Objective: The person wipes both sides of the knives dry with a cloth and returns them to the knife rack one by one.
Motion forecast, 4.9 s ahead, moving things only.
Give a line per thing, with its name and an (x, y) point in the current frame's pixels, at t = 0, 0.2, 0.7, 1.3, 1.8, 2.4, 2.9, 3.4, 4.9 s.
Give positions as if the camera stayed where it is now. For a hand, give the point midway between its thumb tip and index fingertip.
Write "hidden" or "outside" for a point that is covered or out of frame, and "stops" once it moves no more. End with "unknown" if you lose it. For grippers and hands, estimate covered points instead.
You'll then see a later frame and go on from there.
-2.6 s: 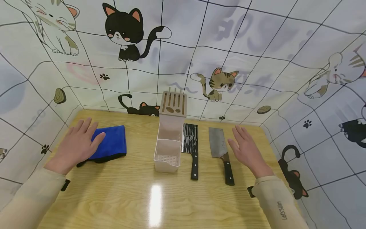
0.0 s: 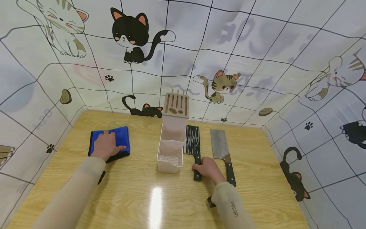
blue cloth with black trim: (110, 142) (110, 142) (111, 144) (111, 144) (111, 146) (115, 142) (122, 134) (130, 123) (149, 123)
black cleaver with striped blade: (194, 147) (194, 147) (196, 147) (197, 143) (200, 140) (203, 132) (207, 124) (204, 119) (171, 126)
left hand: (121, 142) (121, 142) (121, 142) (122, 144) (120, 145) (119, 137) (123, 132) (131, 121) (168, 120)
right hand: (199, 168) (200, 168) (203, 166) (205, 156) (210, 151) (211, 145) (213, 141) (210, 138) (178, 149)

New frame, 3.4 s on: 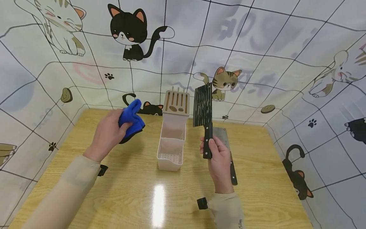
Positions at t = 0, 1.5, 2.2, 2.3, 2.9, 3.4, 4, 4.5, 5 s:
blue cloth with black trim: (129, 122) (148, 121) (154, 123) (153, 122) (154, 123) (149, 125) (147, 120) (148, 114) (148, 111)
black cleaver with striped blade: (204, 117) (170, 125) (175, 124) (175, 123) (175, 120) (177, 118) (174, 120) (172, 118) (175, 115)
left hand: (130, 119) (168, 118) (175, 126) (176, 125) (177, 125) (170, 124) (170, 120) (170, 114) (170, 111)
right hand: (210, 136) (178, 147) (181, 145) (181, 145) (183, 144) (183, 143) (182, 144) (179, 145) (182, 140)

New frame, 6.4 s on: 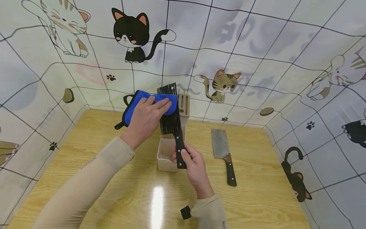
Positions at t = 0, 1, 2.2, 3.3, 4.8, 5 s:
blue cloth with black trim: (148, 107) (143, 104) (139, 104) (143, 115) (150, 121) (149, 116)
left hand: (170, 105) (164, 101) (157, 98) (162, 111) (171, 120) (171, 115)

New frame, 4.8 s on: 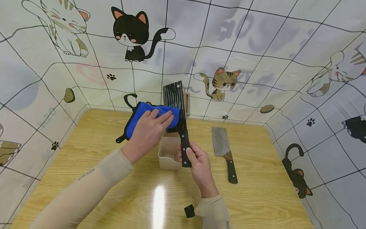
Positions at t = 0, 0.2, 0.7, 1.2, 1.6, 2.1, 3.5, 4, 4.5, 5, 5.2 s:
blue cloth with black trim: (150, 120) (149, 115) (152, 114) (152, 114) (158, 121) (151, 118) (154, 116) (158, 113) (159, 114) (160, 118) (160, 118)
black cleaver with striped blade: (177, 118) (174, 120) (174, 119) (174, 119) (180, 116) (181, 117) (175, 120) (177, 104) stops
left hand: (171, 118) (171, 114) (173, 115) (173, 116) (179, 125) (172, 120) (173, 114) (176, 110) (176, 110) (178, 114) (177, 116)
right hand: (186, 144) (184, 145) (183, 145) (183, 145) (187, 140) (188, 142) (185, 144) (185, 132) (184, 127) stops

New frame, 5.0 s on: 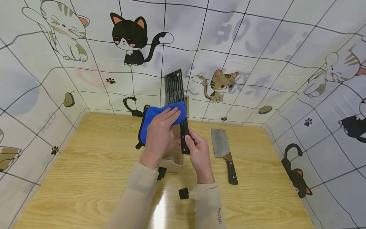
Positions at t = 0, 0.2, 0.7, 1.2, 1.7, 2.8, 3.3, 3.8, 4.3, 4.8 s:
blue cloth with black trim: (160, 120) (159, 121) (160, 125) (161, 126) (159, 122) (157, 123) (154, 121) (148, 120) (132, 109) (131, 109)
black cleaver with striped blade: (177, 106) (177, 105) (179, 105) (179, 106) (175, 106) (171, 108) (171, 109) (174, 107) (165, 117) (162, 119)
left hand: (177, 116) (176, 118) (179, 123) (179, 122) (176, 118) (174, 119) (171, 117) (162, 116) (142, 103) (142, 103)
right hand: (185, 131) (185, 131) (186, 129) (187, 128) (184, 130) (183, 134) (183, 134) (189, 135) (183, 142) (181, 143)

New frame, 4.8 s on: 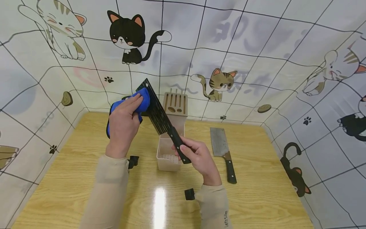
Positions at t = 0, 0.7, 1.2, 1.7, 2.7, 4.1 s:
blue cloth with black trim: (129, 108) (126, 106) (128, 108) (123, 111) (114, 113) (144, 117)
left hand: (140, 102) (136, 102) (134, 106) (127, 108) (130, 110) (167, 125)

